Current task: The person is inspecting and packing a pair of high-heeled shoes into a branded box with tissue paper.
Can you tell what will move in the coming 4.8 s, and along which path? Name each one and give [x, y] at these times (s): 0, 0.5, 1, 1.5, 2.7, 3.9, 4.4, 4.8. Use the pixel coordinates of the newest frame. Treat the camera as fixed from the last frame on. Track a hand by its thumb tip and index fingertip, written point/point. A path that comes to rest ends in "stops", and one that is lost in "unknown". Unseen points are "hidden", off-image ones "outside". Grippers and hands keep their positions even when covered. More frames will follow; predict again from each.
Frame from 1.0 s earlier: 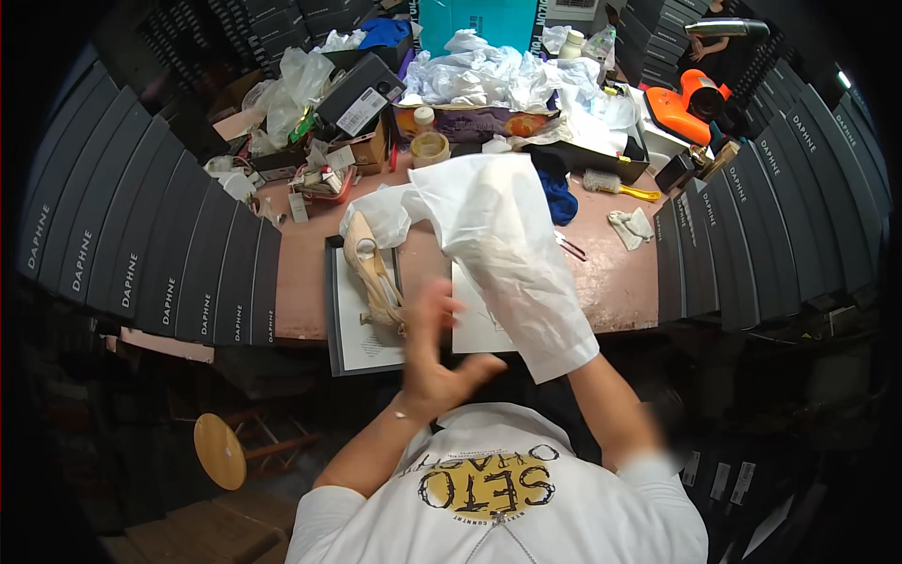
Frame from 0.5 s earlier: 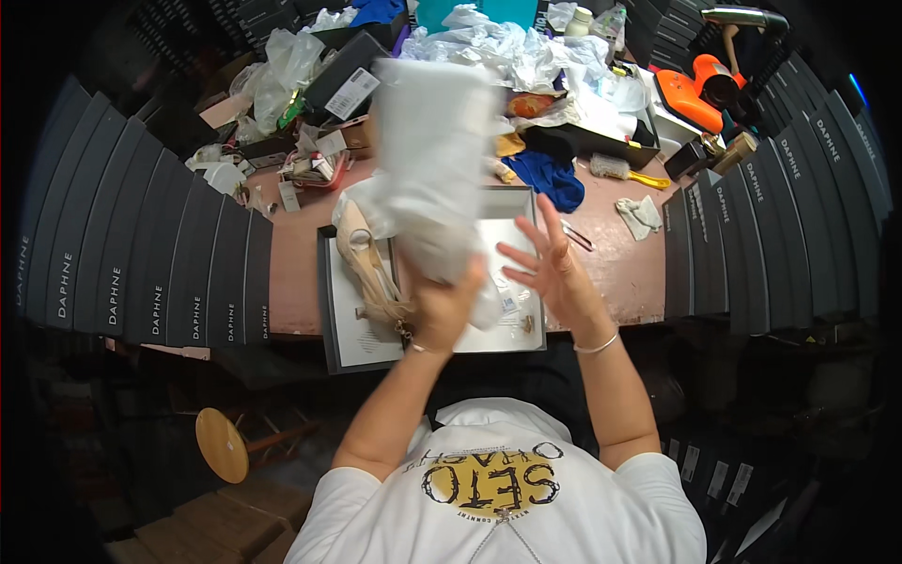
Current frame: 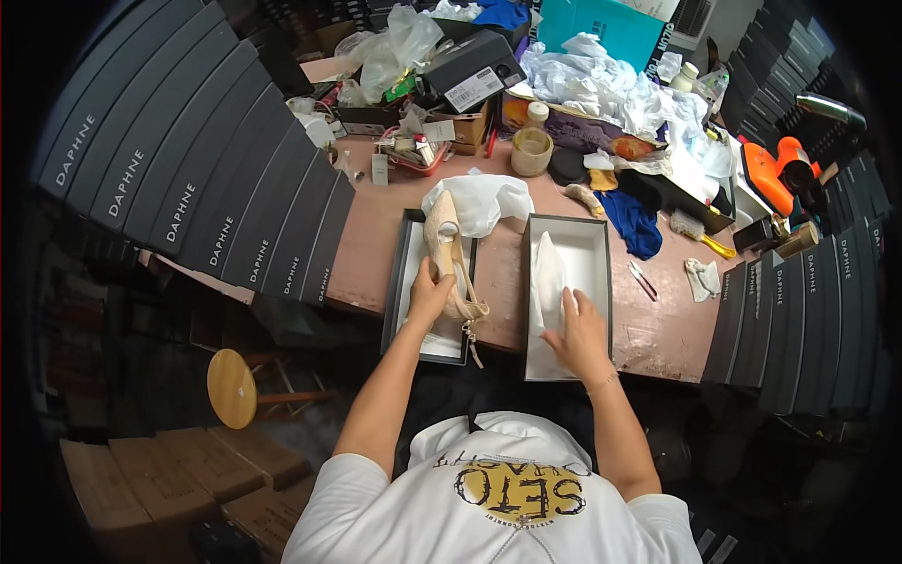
beige high-heeled shoe: [450, 257] [501, 296] [547, 305] [543, 319] [563, 304] [519, 324] [544, 323] [583, 300]
white translucent dust bag: [482, 200] [482, 200] [482, 200] [482, 200] [491, 195] [460, 271] [491, 280] [572, 290]
left hand: [448, 272]/[435, 257] [482, 332]/[491, 298] [558, 394]/[563, 374] [524, 320]/[523, 309] [460, 211]/[469, 195] [434, 295]/[436, 281] [528, 345]/[538, 325] [578, 399]/[598, 383]
right hand: [548, 326]/[568, 285] [524, 360]/[526, 330] [595, 355]/[565, 315] [563, 392]/[577, 329] [547, 403]/[549, 376] [575, 316]/[554, 302] [598, 343]/[572, 318] [541, 354]/[559, 322]

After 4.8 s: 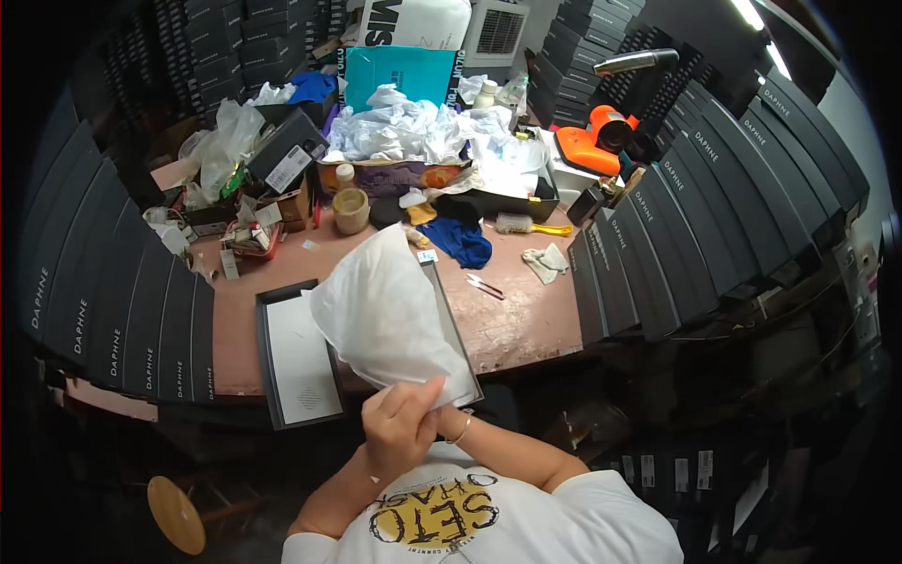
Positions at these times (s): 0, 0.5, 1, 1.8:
beige high-heeled shoe: [397, 317] [320, 359] [430, 307] hidden
white translucent dust bag: [388, 313] [319, 357] [427, 301] [417, 335]
dark gray shoebox lid: [299, 355] [299, 355] [299, 355] [333, 314]
left hand: [431, 401]/[438, 380] [323, 403]/[334, 384] [384, 313]/[354, 292] [324, 369]/[294, 323]
right hand: [395, 380]/[397, 346] [357, 443]/[333, 414] [459, 364]/[469, 320] [449, 301]/[453, 281]

